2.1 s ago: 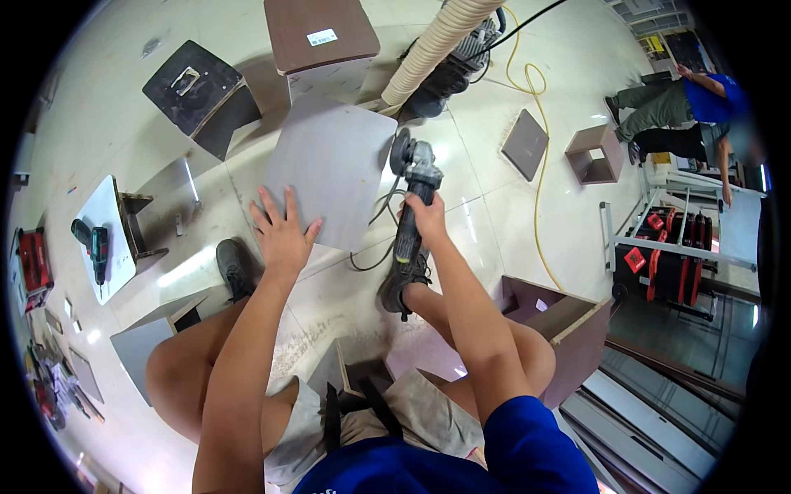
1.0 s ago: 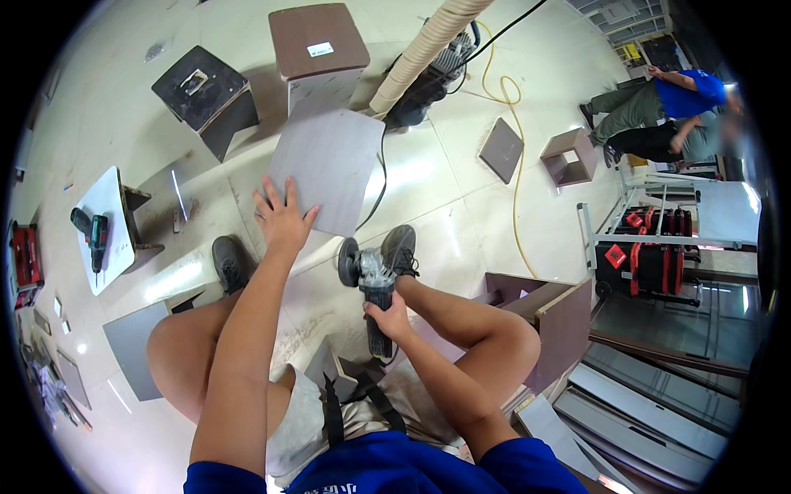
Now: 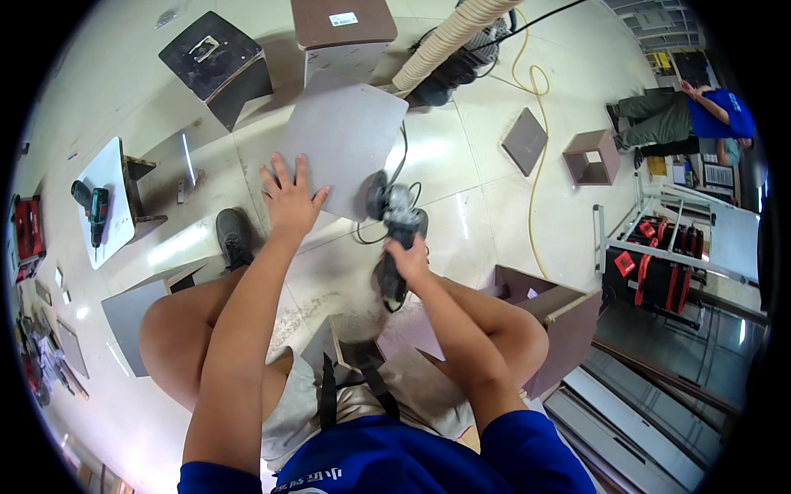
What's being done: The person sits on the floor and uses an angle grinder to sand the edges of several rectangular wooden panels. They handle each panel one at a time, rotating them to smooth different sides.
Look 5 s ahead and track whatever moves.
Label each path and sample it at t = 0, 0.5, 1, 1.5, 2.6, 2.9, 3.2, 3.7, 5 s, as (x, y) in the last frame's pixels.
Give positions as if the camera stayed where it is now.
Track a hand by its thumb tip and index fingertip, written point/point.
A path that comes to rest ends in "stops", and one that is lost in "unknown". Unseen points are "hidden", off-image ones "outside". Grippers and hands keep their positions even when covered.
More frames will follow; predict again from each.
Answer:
angle grinder: (399, 231) (413, 264) (466, 179) (460, 172) (441, 193) (403, 213) (408, 204) (490, 181) (465, 136)
light gray wood-grain stool: (342, 148) (342, 148) (315, 137) (274, 158) (267, 226) (254, 233) (274, 230) (285, 214) (272, 196)
left hand: (325, 189)/(300, 157) (328, 185)/(306, 150) (282, 183)/(282, 200) (202, 196)/(203, 205) (235, 258)/(259, 260) (212, 254)/(208, 255) (234, 229)/(207, 227) (245, 215)/(215, 216) (414, 240)/(402, 231)
right hand: (386, 240)/(394, 237) (399, 272)/(405, 269) (452, 186)/(457, 181) (448, 185)/(455, 172) (435, 208)/(436, 197) (408, 232)/(402, 213) (411, 222)/(407, 204) (476, 188)/(478, 185) (460, 144)/(469, 133)

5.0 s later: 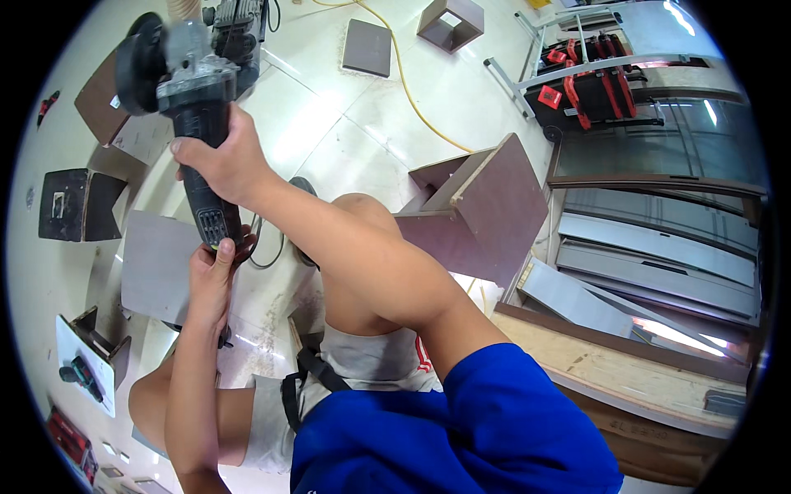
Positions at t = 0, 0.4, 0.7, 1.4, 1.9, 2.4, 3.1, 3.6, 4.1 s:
angle grinder: (198, 123) (167, 127) (163, 133) (185, 288) (247, 203) (389, 91) (388, 216) (387, 223) (396, 227)
left hand: (225, 237)/(237, 227) (217, 225)/(230, 223) (201, 230)/(174, 211) (205, 254)/(181, 216) (379, 242)/(293, 90) (434, 85)/(406, 71) (416, 235)/(371, 219) (408, 237)/(372, 228) (418, 241)/(379, 230)
right hand: (175, 145)/(192, 121) (152, 160)/(170, 124) (149, 164)/(175, 130) (267, 378)/(228, 271) (456, 356)/(466, 326) (587, 288)/(588, 275) (520, 204)/(536, 196) (521, 194)/(533, 190) (520, 193)/(532, 188)

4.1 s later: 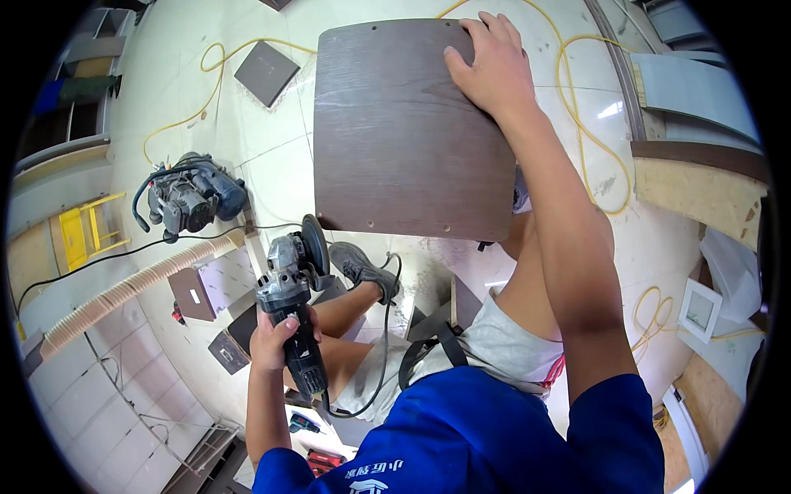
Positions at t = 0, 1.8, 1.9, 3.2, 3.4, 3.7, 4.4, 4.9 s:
angle grinder: (290, 309) (259, 125) (258, 120) (290, 305) (286, 310) (286, 283) (306, 310) (295, 305)
left hand: (296, 321)/(303, 301) (263, 124)/(264, 127) (263, 117)/(263, 120) (301, 311)/(299, 298) (297, 317)/(293, 302) (295, 286)/(293, 275) (317, 313)/(306, 299) (302, 306)/(293, 293)
right hand: (451, 51)/(467, 21) (469, 51)/(465, 30) (468, 52)/(464, 30) (473, 36)/(469, 18) (477, 36)/(472, 18) (477, 34)/(472, 18) (388, 136)/(372, 102) (364, 178)/(341, 161)

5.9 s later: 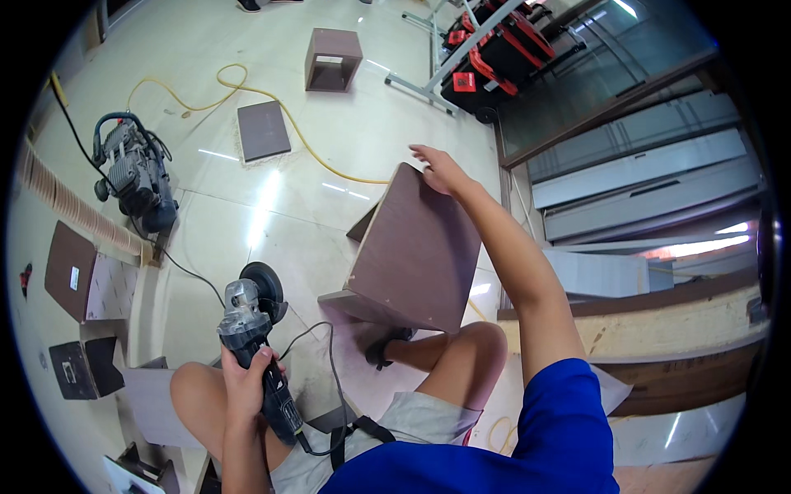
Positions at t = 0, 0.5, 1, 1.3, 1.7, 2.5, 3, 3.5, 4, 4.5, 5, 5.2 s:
angle grinder: (250, 343) (267, 347) (265, 376) (272, 399) (237, 430) (340, 345) (303, 289) (195, 208) (207, 180) (244, 339) (217, 305) (204, 287)
light gray wood-grain stool: (154, 405) (154, 405) (154, 405) (154, 405) (154, 405) (154, 405) (162, 371) (145, 316) (139, 321) stops
left hand: (263, 346)/(248, 335) (265, 343)/(257, 330) (281, 392)/(281, 378) (299, 438)/(284, 402) (255, 467)/(236, 434) (166, 450)/(141, 453) (182, 389)/(165, 407) (171, 332)/(156, 339) outside outside/(242, 493) (137, 426)/(147, 422) (101, 394)/(105, 400)
right hand: (426, 168)/(407, 155) (317, 386)/(311, 371) (331, 433)/(318, 425) (344, 436)/(331, 431) (332, 450)/(315, 441) (308, 398)/(304, 368) (304, 365)/(299, 319) (224, 296)/(209, 246) (231, 258)/(215, 192) (279, 376)/(258, 339) (252, 350)/(229, 314) (238, 337)/(218, 300)

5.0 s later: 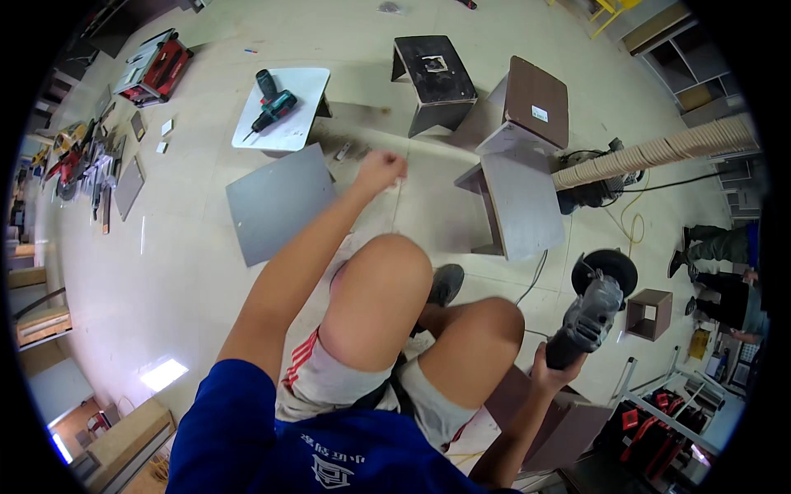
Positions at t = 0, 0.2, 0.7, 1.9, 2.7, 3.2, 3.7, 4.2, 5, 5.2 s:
angle grinder: (583, 327) (579, 303) (558, 295) (657, 252) (500, 227) (476, 218) (475, 220) (452, 237) (431, 261) (431, 262)
black stool with damaged patch: (435, 72) (421, 66) (430, 77) (396, 157) (396, 157) (396, 157) (396, 157) (392, 151) stops
left hand: (401, 157)/(400, 169) (406, 101)/(393, 100) (407, 101)/(397, 92) (543, 310)/(543, 292) (447, 294)/(441, 283) (428, 286)/(429, 259) (451, 278)/(434, 258) (370, 166)/(366, 140) (374, 156)/(372, 134) (375, 156)/(373, 134)
right hand: (542, 345)/(575, 335) (539, 325)/(569, 313) (522, 314)/(542, 309) (641, 273)/(624, 234) (485, 240)/(460, 236) (444, 253)/(447, 232) (464, 211)/(464, 209) (443, 232)/(443, 232) (421, 260)/(421, 260) (419, 261)/(419, 263)

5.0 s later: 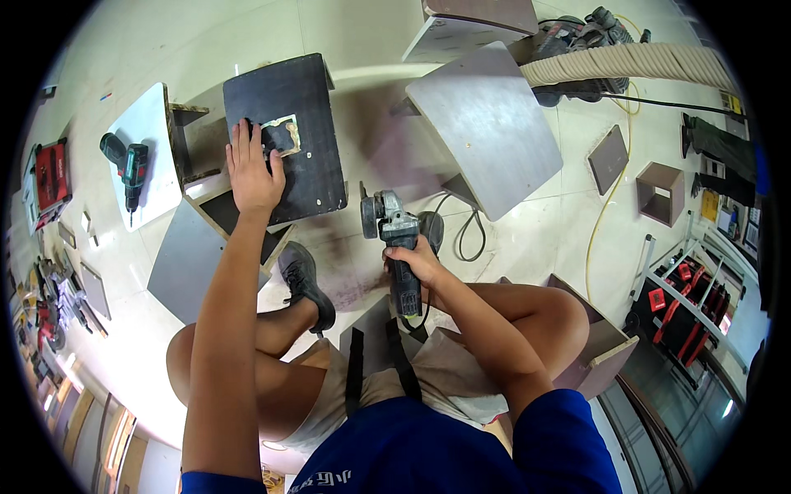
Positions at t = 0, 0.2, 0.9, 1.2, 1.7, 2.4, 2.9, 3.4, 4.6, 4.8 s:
angle grinder: (400, 245) (400, 247) (395, 257) (392, 257) (392, 245) (393, 219) (389, 184) (383, 144) (390, 240) (389, 260)
right hand: (387, 251)/(388, 247) (385, 254)/(386, 251) (380, 262)/(382, 261) (378, 265)/(379, 260) (378, 250)/(379, 249) (379, 222)/(380, 221) (377, 188)/(376, 190) (370, 149)/(370, 151) (376, 245)/(378, 242) (376, 268)/(376, 261)

